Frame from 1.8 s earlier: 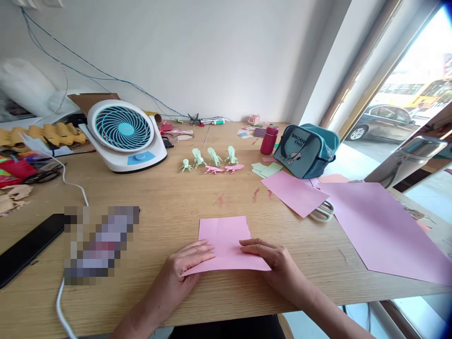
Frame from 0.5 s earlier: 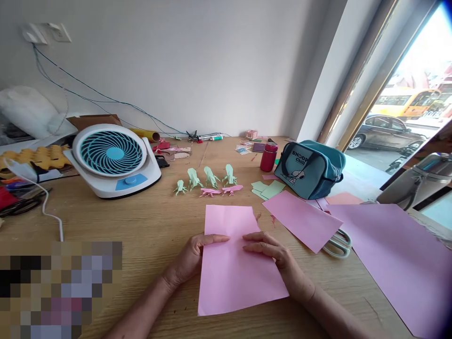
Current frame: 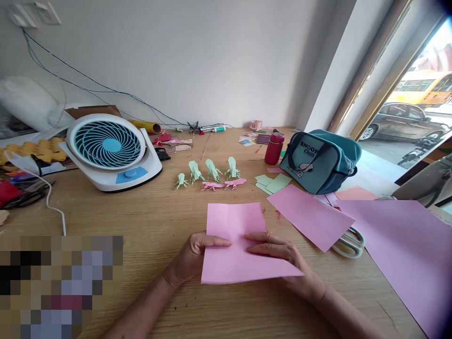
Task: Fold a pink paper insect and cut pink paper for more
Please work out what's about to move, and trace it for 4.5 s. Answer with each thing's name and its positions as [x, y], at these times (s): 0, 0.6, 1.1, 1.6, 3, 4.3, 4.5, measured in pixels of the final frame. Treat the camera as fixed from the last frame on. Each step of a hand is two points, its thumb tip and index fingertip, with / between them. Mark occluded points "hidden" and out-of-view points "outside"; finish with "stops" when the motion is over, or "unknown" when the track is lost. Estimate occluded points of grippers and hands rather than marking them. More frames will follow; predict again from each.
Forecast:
pink paper sheet: [240, 245] [244, 232] [238, 241] [240, 242] [241, 252] stops
left hand: [229, 255]/[234, 247] [224, 238]/[228, 231] [225, 240]/[224, 231] [227, 242]/[225, 241] [225, 239]/[223, 245] [225, 238]/[220, 248] [225, 238]/[219, 249]
right hand: [260, 270]/[247, 253] [258, 248]/[260, 258] [254, 257]/[260, 271] [263, 241]/[263, 220] [261, 243]/[256, 238] [260, 239]/[258, 248] [260, 240]/[259, 250]

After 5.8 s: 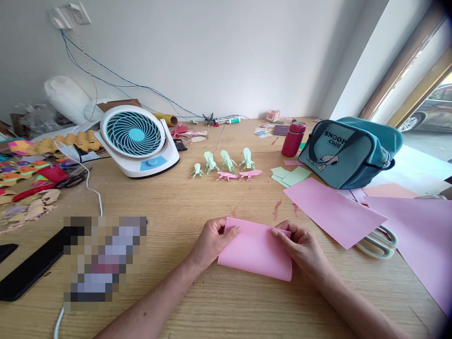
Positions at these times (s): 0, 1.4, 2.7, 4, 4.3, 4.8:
pink paper sheet: [256, 249] [256, 258] [259, 256] [260, 265] stops
left hand: [243, 229]/[235, 237] [238, 233]/[233, 240] [240, 232]/[233, 238] [235, 243]/[231, 250] [232, 243]/[231, 248] [236, 242]/[247, 236]
right hand: [273, 230]/[277, 241] [271, 237]/[275, 246] [273, 234]/[278, 245] [271, 241]/[277, 251] [272, 243]/[277, 249] [273, 242]/[274, 238]

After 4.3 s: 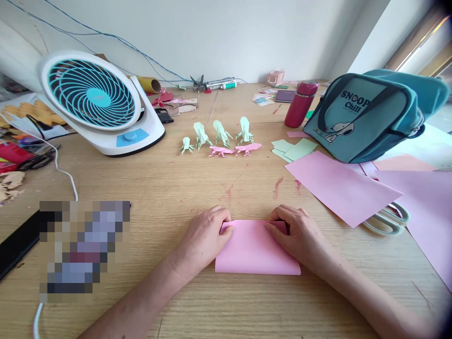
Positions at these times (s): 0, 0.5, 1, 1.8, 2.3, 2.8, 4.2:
left hand: [227, 225]/[226, 231] [232, 224]/[244, 218] [264, 268]/[261, 239] [268, 264]/[266, 235] [251, 246]/[268, 243] unknown
right hand: [272, 224]/[276, 231] [272, 223]/[274, 219] [298, 227]/[295, 229] [296, 247]/[274, 236] [268, 272]/[263, 251] [246, 283]/[248, 261] [280, 257]/[263, 239]

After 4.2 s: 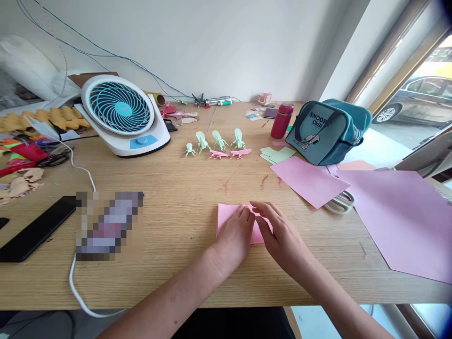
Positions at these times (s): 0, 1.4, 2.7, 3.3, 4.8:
left hand: [248, 226]/[256, 221] [248, 239]/[253, 215] [251, 242]/[254, 215] [215, 241]/[228, 214] [236, 231]/[227, 206]
right hand: [260, 218]/[249, 208] [249, 267]/[247, 237] [252, 221]/[240, 203] [255, 221]/[240, 202] [259, 224]/[265, 216]

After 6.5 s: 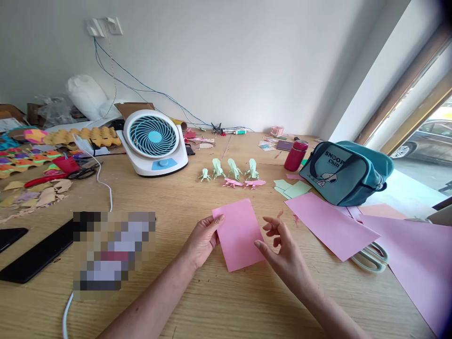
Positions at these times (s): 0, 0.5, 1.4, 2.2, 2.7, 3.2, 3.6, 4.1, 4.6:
pink paper sheet: [239, 234] [247, 257] [253, 271] [269, 246] [259, 237] [254, 251] [253, 251] [251, 239] [244, 222]
left hand: [228, 216]/[230, 216] [236, 223]/[235, 242] [244, 233]/[235, 252] [250, 245]/[241, 262] [236, 231]/[231, 246] [236, 227]/[230, 238] [236, 228]/[230, 235] [239, 231]/[239, 228] [246, 237]/[244, 229]
right hand: [258, 239]/[261, 223] [261, 238]/[258, 252] [269, 233]/[273, 252] [289, 219]/[293, 235] [282, 223]/[281, 234] [272, 237]/[269, 248] [270, 237]/[271, 250] [275, 233]/[270, 244] [268, 229]/[258, 239]

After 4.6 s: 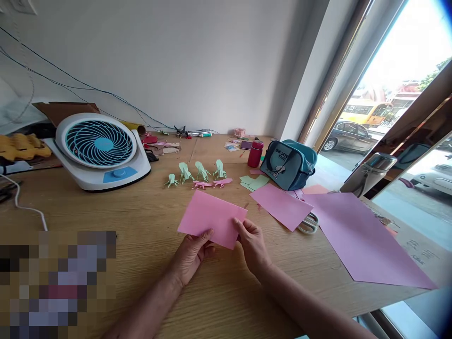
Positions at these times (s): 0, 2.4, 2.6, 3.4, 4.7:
pink paper sheet: [213, 218] [191, 221] [191, 221] [193, 222] [206, 228]
white-handled scissors: [307, 221] [243, 260] [241, 263] [241, 263] [246, 253]
left hand: [215, 231]/[214, 225] [187, 215]/[187, 212] [187, 214]/[187, 213] [188, 216]/[188, 214] [217, 236]/[221, 230]
right hand: [233, 219]/[226, 231] [255, 266]/[240, 290] [255, 270]/[240, 296] [255, 271]/[240, 291] [256, 255]/[239, 278]

